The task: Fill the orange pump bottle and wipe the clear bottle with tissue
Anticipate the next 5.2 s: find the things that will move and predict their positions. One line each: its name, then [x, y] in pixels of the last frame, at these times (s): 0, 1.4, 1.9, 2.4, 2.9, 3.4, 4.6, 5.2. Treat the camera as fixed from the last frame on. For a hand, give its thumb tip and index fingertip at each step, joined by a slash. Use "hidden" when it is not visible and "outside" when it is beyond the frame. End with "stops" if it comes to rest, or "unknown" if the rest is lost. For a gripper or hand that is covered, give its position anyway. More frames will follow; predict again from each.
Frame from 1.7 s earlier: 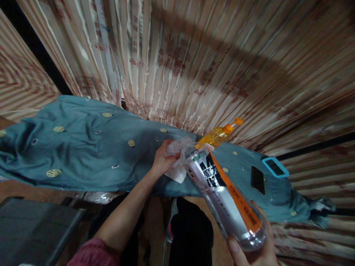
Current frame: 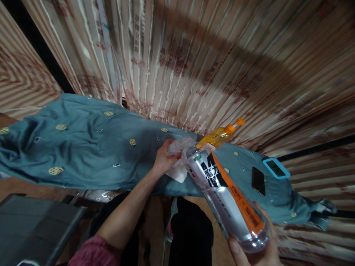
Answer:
large clear bottle with silver and orange label: [228, 197] [227, 197] [228, 197] [228, 197] [228, 198] [228, 198] [223, 191] [223, 187]
right hand: [229, 229]/[259, 206] [227, 227]/[259, 206] [226, 228]/[258, 206] [227, 228]/[259, 206] [225, 228]/[257, 206] [227, 230]/[260, 207] [227, 224]/[254, 201] [228, 221]/[251, 198]

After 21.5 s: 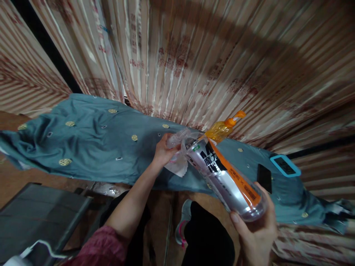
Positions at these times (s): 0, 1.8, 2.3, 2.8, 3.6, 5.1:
large clear bottle with silver and orange label: [224, 177] [228, 176] [228, 176] [230, 178] [232, 180] [233, 181]
right hand: [226, 206]/[257, 184] [233, 204]/[257, 182] [235, 204]/[260, 183] [235, 208]/[263, 186] stops

